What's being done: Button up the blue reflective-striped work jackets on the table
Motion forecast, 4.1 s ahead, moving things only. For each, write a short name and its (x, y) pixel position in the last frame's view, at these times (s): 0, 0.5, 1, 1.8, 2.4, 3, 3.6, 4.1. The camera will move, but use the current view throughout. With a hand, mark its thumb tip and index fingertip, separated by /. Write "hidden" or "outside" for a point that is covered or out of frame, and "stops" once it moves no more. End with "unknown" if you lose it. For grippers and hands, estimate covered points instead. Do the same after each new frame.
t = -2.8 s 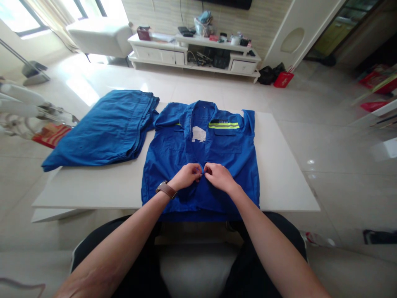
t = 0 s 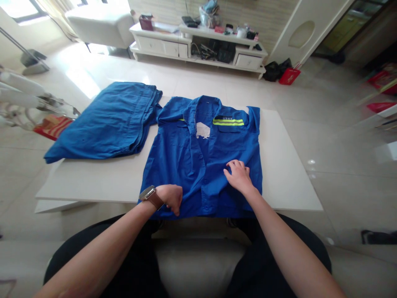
blue reflective-striped work jacket: (205, 155) (204, 155) (205, 157) (205, 167) stops
left hand: (177, 214)/(176, 211) (202, 189)/(201, 184) (199, 192)/(198, 187) (198, 210)/(198, 212) (201, 182)/(203, 179) (200, 182)/(203, 178) (204, 177)/(206, 179) (206, 177)/(207, 178)
right hand: (225, 169)/(226, 168) (227, 208)/(225, 195) (245, 222)/(245, 222) (217, 186)/(215, 186) (209, 180)/(203, 180) (212, 181)/(206, 181) (212, 176)/(207, 177) (211, 173)/(211, 170)

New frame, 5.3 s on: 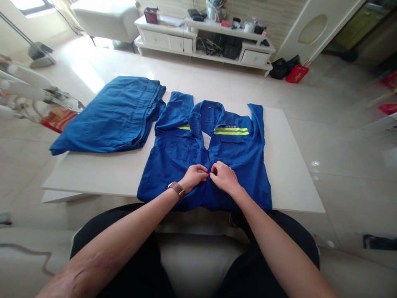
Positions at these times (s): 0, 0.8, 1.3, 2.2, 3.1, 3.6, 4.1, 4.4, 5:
left hand: (209, 176)/(207, 172) (210, 177)/(206, 171) (207, 172)/(204, 168) (209, 170)/(204, 168) (208, 170)/(203, 167) (210, 172)/(204, 167) (212, 175)/(207, 167) (206, 175)/(207, 169) (195, 181)/(198, 168)
right hand: (213, 172)/(212, 174) (211, 170)/(212, 174) (210, 173)/(209, 175) (211, 171)/(211, 172) (211, 173)/(211, 176) (212, 170)/(212, 175) (211, 167)/(213, 170) (214, 169)/(213, 169) (219, 184)/(211, 179)

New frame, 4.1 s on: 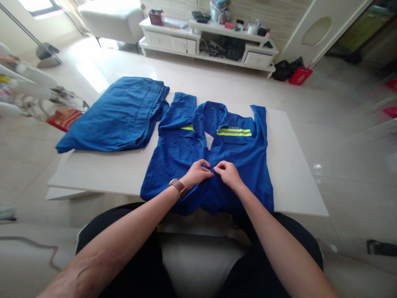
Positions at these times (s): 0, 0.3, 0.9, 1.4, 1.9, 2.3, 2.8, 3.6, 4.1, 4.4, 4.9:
blue reflective-striped work jacket: (210, 162) (209, 163) (208, 164) (209, 170) (209, 178) stops
left hand: (215, 175)/(210, 168) (209, 175)/(209, 169) (197, 182)/(201, 169) (201, 177)/(203, 169) (203, 174)/(203, 172) (205, 183)/(205, 182) (207, 178)/(210, 179) (209, 173)/(212, 174) (209, 172)/(211, 172) (210, 172)/(212, 172) (212, 173)/(212, 173)
right hand: (214, 167)/(216, 171) (217, 170)/(216, 170) (221, 185)/(214, 180) (218, 180)/(214, 176) (216, 181)/(212, 178) (214, 183)/(208, 181) (216, 179)/(212, 179) (214, 171)/(212, 168) (213, 170)/(215, 175) stops

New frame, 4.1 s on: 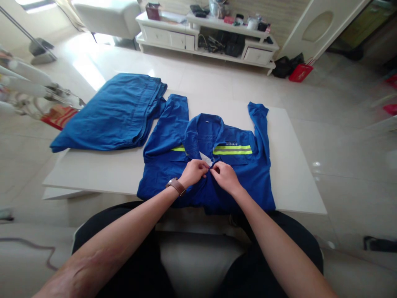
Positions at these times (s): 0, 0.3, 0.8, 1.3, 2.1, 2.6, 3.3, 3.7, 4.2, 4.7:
left hand: (207, 170)/(210, 171) (208, 171)/(210, 171) (210, 172)/(210, 172) (209, 171)/(210, 171) (212, 174)/(207, 176) (211, 174)/(208, 174) (210, 178)/(205, 178) (207, 178)/(207, 178) (208, 176)/(206, 180) (196, 169)/(198, 163)

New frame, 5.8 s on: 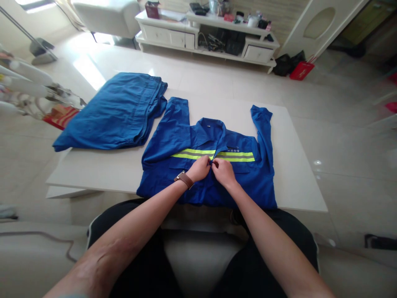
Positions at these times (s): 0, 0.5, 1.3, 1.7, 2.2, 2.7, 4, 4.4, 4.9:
left hand: (208, 166)/(211, 164) (212, 159)/(211, 161) (211, 163)/(212, 162) (210, 164)/(212, 163) (218, 160)/(213, 163) (211, 163)/(211, 162) (214, 161)/(209, 159) (213, 160)/(206, 158) (213, 160)/(205, 158)

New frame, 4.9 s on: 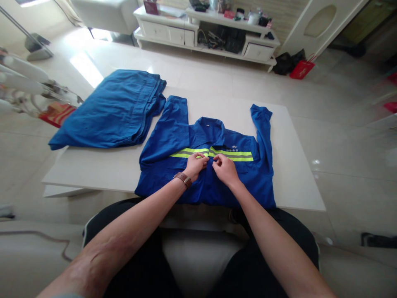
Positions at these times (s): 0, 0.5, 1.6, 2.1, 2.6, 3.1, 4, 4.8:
blue reflective-striped work jacket: (208, 177) (208, 177) (208, 178) (205, 177) (207, 172) (211, 157) (211, 150) (206, 158)
left hand: (212, 159)/(204, 157) (212, 161)/(205, 157) (203, 167)/(206, 162) (199, 172)/(200, 168) (193, 189)/(198, 167) (201, 159)/(202, 142) (180, 136)/(181, 128) (161, 207)/(166, 185)
right hand: (214, 163)/(212, 161) (213, 163)/(211, 163) (212, 161)/(213, 158) (203, 160)/(207, 151) (213, 172)/(217, 160) (218, 148)/(222, 139) (256, 147)/(255, 140) (256, 216)/(248, 193)

